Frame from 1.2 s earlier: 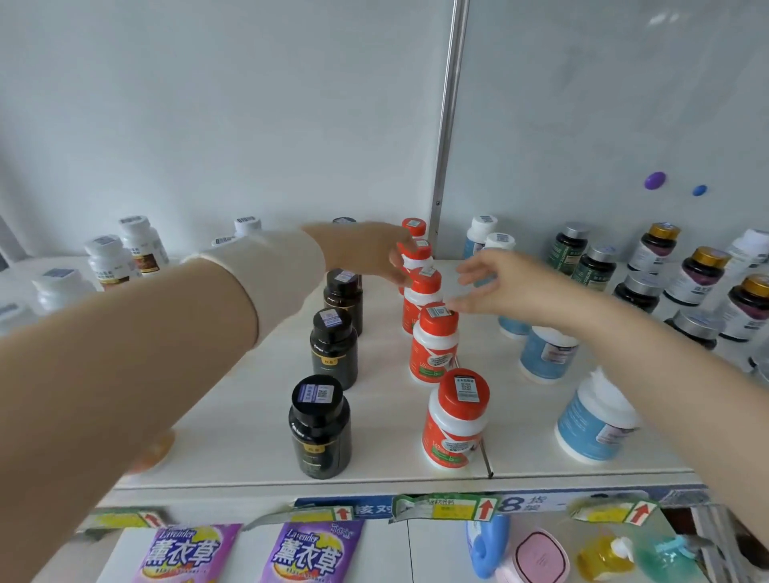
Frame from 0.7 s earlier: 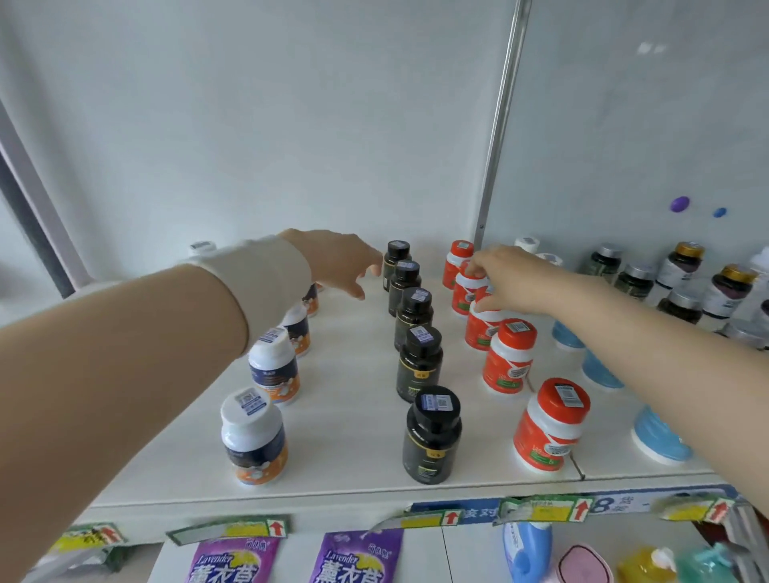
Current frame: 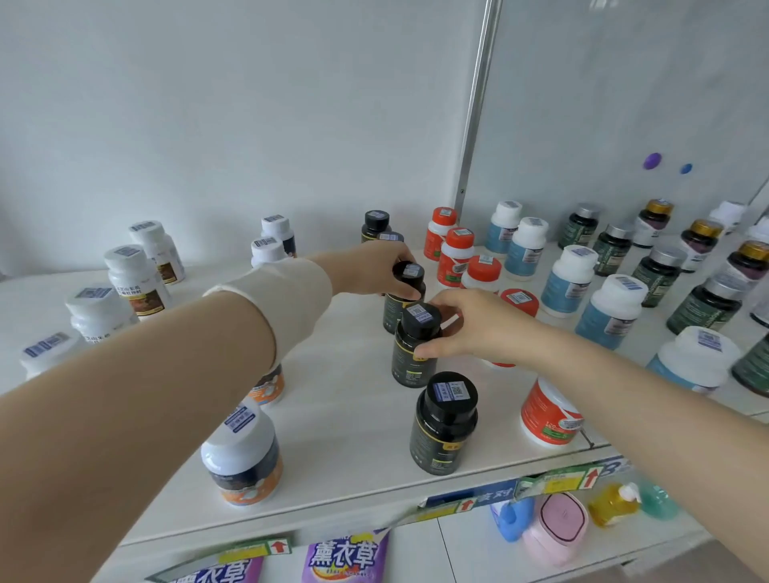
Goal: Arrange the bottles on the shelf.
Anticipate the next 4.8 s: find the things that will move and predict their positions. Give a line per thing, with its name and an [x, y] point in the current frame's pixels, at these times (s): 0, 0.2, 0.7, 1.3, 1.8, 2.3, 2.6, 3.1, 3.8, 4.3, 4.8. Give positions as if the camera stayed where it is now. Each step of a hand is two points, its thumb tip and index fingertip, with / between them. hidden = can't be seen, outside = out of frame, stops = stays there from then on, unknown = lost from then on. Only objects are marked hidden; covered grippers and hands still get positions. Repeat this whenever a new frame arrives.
white bottle with blue and orange label: [266, 380] [266, 380] [266, 380] [266, 380] [266, 380] [258, 358] stops
white bottle with brown label: [54, 358] [54, 358] [54, 358] [54, 358] [54, 358] [54, 358] [54, 358] [54, 358] [54, 358] [52, 378] [56, 379]
left hand: [418, 295]/[410, 273] [419, 295]/[408, 279] [421, 297]/[413, 273] [238, 257]/[253, 223] [239, 298]/[251, 260] [265, 305]/[274, 276] [270, 305]/[275, 276] [224, 282]/[236, 245] [69, 303]/[89, 271] [114, 312]/[128, 296] [116, 311]/[131, 287]
right hand: [409, 350]/[413, 311] [414, 351]/[413, 316] [414, 356]/[416, 311] [328, 281]/[325, 233] [273, 357]/[283, 292] [242, 371]/[259, 330] [244, 372]/[263, 328] [236, 297]/[271, 256] [79, 361]/[118, 304] [53, 390]/[93, 337] [52, 386]/[101, 339]

